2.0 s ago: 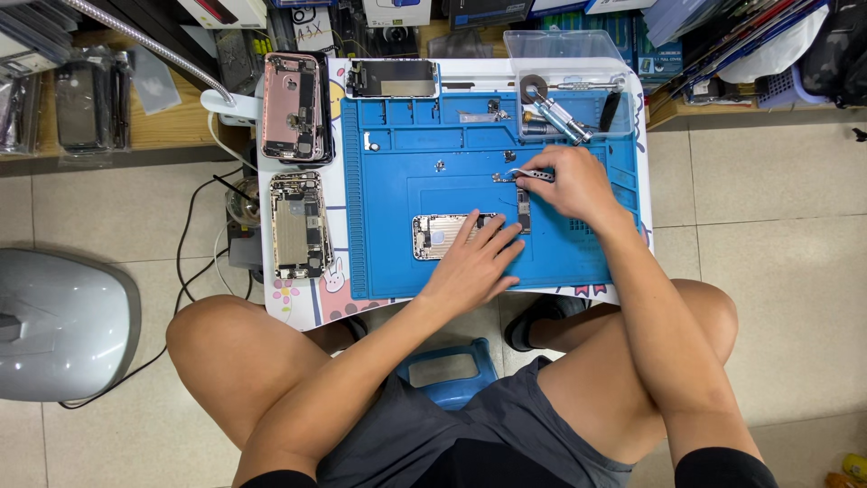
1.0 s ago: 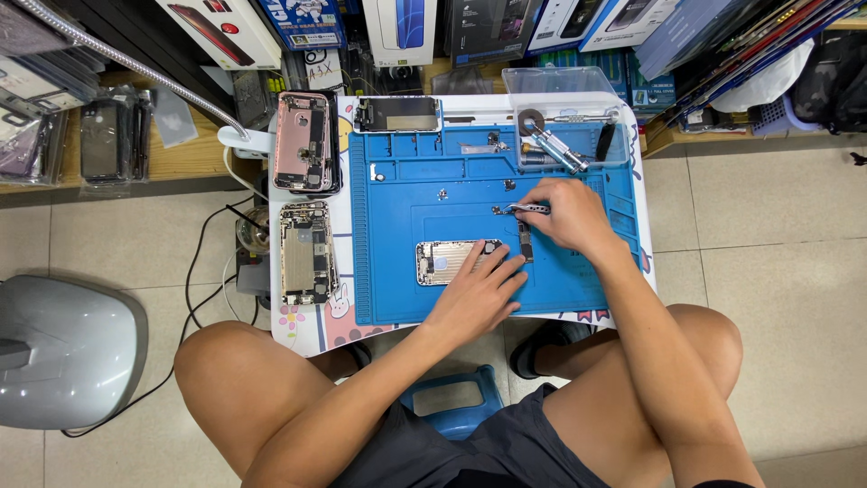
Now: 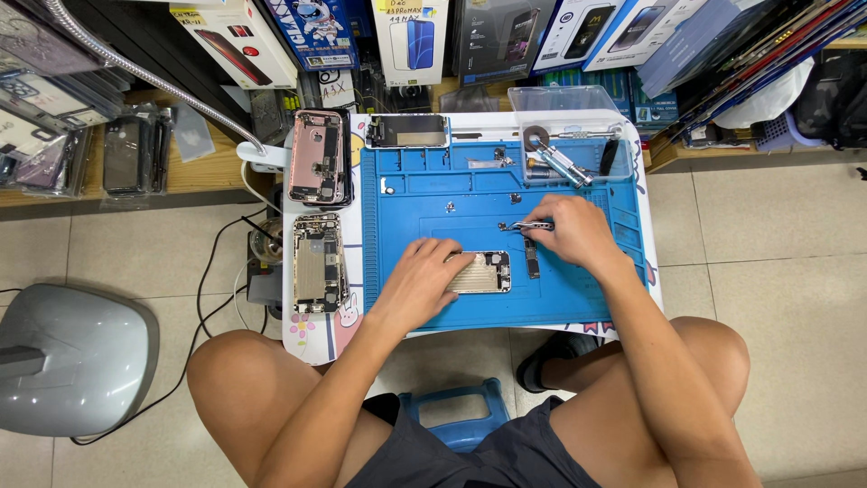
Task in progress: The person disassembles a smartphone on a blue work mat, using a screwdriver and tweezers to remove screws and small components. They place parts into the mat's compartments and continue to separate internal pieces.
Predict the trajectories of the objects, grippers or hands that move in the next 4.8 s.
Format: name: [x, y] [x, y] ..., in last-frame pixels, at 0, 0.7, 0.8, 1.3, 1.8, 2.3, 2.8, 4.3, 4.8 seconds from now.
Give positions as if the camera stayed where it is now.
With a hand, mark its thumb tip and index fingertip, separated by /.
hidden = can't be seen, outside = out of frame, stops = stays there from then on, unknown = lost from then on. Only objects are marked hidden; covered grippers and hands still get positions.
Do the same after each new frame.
perforated metal tweezers: [536, 225] [537, 226] [537, 225] [535, 223] [533, 219] [535, 220] [538, 221] [560, 213] [566, 222]
left hand: [452, 295]/[470, 261] [451, 296]/[469, 261] [451, 296]/[467, 261] [452, 296]/[468, 262] [451, 295]/[469, 262] [450, 297]/[467, 262] [449, 297]/[467, 264] [450, 292]/[472, 258] [433, 293]/[435, 246]
right hand: [530, 230]/[527, 226] [528, 231]/[524, 225] [527, 229]/[526, 223] [524, 228]/[528, 222] [527, 221]/[525, 217] [532, 223]/[527, 218] [526, 225]/[526, 218] [541, 208]/[548, 208] [569, 218]/[571, 207]

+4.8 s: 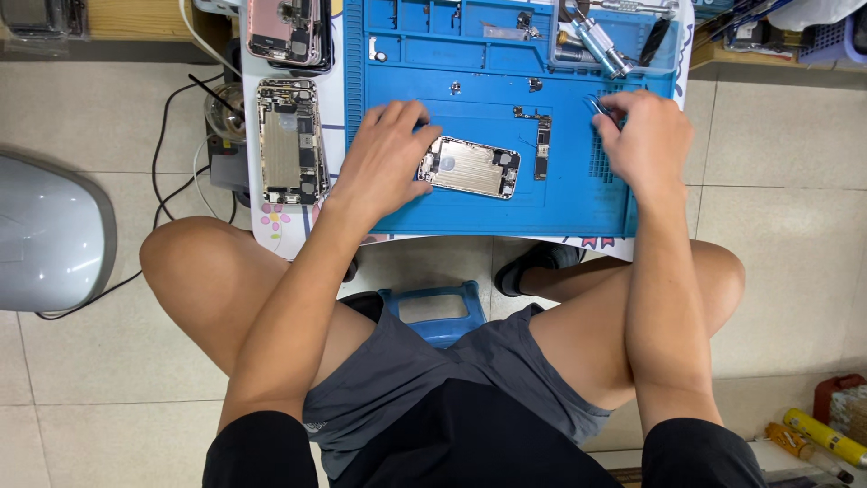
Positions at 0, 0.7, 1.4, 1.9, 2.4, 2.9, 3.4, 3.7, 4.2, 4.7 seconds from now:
light blue screwdriver: [600, 43] [600, 43] [600, 43] [603, 46] [604, 43] [663, 57] [573, 116] [560, 118] [542, 144] [527, 148]
left hand: [428, 190]/[435, 134] [421, 189]/[425, 137] [485, 199]/[495, 154] [485, 197]/[498, 161] [486, 197]/[499, 160] [486, 197]/[500, 159] [487, 199]/[503, 151] [486, 197]/[492, 157] stops
right hand: [595, 115]/[601, 101] [595, 123]/[600, 106] [609, 71]/[624, 56] [603, 73]/[619, 65] [606, 74]/[618, 73] [648, 46]/[658, 51] [561, 113]/[568, 113] [541, 117]/[560, 111] [518, 142]/[536, 136] [509, 147]/[522, 139]

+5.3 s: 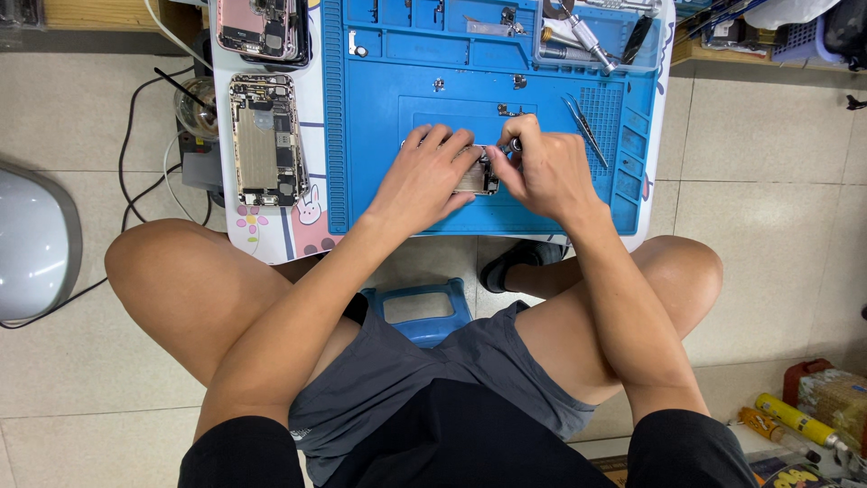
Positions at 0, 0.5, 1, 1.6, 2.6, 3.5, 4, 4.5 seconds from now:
open silver phone housing: [454, 168] [454, 168] [453, 169] [453, 168] [451, 169] [452, 159] [453, 153] [450, 151]
light blue screwdriver: [511, 146] [511, 150] [511, 152] hidden [497, 148] [498, 137] stops
left hand: [468, 195]/[473, 155] [469, 195]/[474, 156] [468, 195]/[474, 147] [469, 197]/[467, 165] [468, 197]/[472, 159] [469, 188]/[472, 155] [472, 180]/[473, 148] [472, 176]/[474, 146]
right hand: [493, 147]/[505, 139] [495, 146]/[506, 140] [490, 141]/[504, 141] [491, 139]/[487, 130] [494, 146]/[498, 141] [489, 132]/[499, 126] [496, 123]/[497, 115] [491, 130]/[486, 117]

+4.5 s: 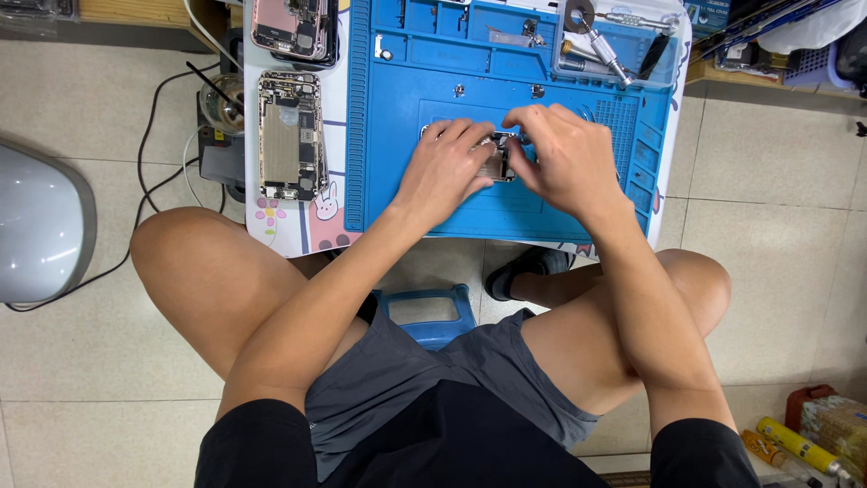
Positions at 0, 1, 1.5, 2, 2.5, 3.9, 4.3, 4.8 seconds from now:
light blue screwdriver: [516, 136] [534, 132] [533, 134] [601, 52] [594, 52] [588, 65] stops
gray and silver screwdriver: [603, 50] [603, 50] [603, 50] [603, 50] [605, 43] [606, 92] [610, 99] [685, 95]
right hand: [511, 135]/[506, 121] [521, 133]/[524, 127] [520, 136]/[524, 123] [604, 63]/[607, 55] [583, 58]/[591, 48] [656, 86]/[642, 74] [600, 94]/[614, 78] [634, 108]/[696, 22]

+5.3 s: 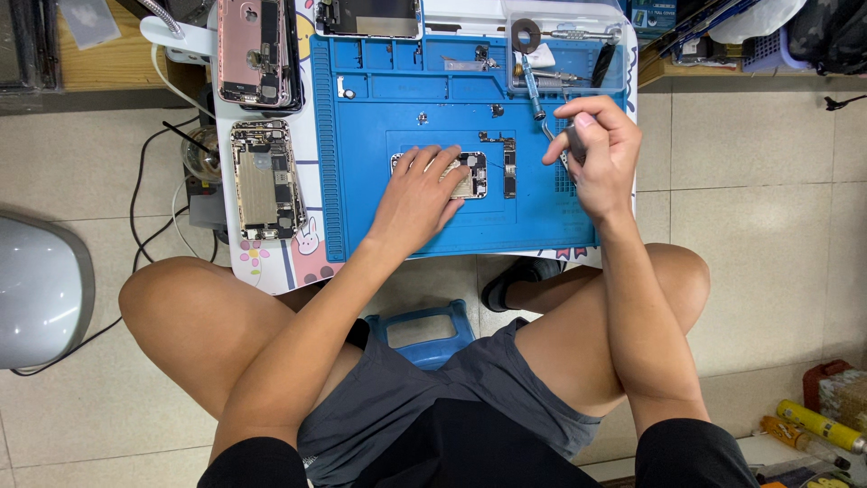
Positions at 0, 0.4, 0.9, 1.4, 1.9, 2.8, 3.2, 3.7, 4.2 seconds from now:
gray and silver screwdriver: [577, 142] [523, 152] [538, 130] [505, 130] [487, 141] [485, 143] [478, 156] stops
left hand: [459, 203]/[465, 172] [459, 194]/[460, 154] [458, 200]/[461, 174] stops
right hand: [580, 114]/[556, 115] [505, 150]/[501, 140] [514, 135]/[506, 127] [485, 147]/[519, 95] [477, 148]/[499, 114] [475, 148]/[496, 116] [478, 147]/[483, 138] [478, 150]/[477, 138] [486, 150]/[483, 142]

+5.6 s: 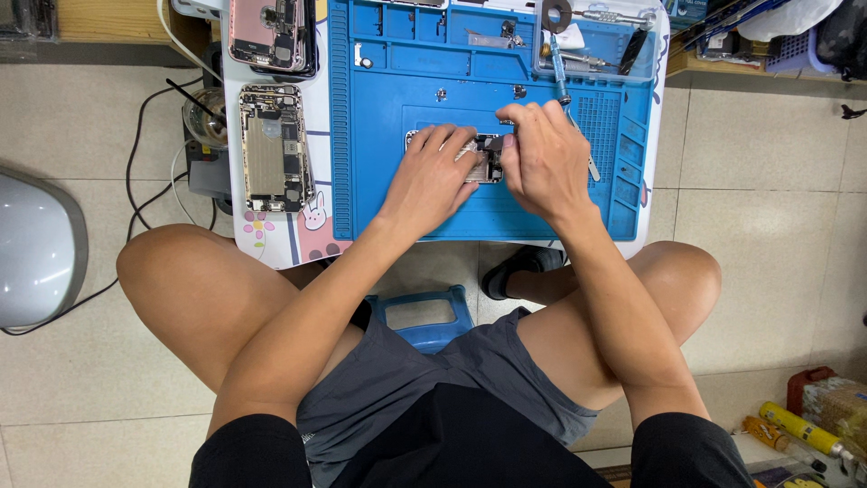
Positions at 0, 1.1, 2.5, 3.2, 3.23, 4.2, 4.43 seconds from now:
gray and silver screwdriver: [499, 142] [485, 140] [494, 140] [495, 141] [495, 140] [502, 138] [550, 90]
right hand: [508, 131]/[498, 112] [498, 123]/[485, 109] [507, 136]/[499, 117] [510, 123]/[496, 105] [509, 124]/[497, 105] [520, 123]/[508, 101] [568, 85]/[561, 84]

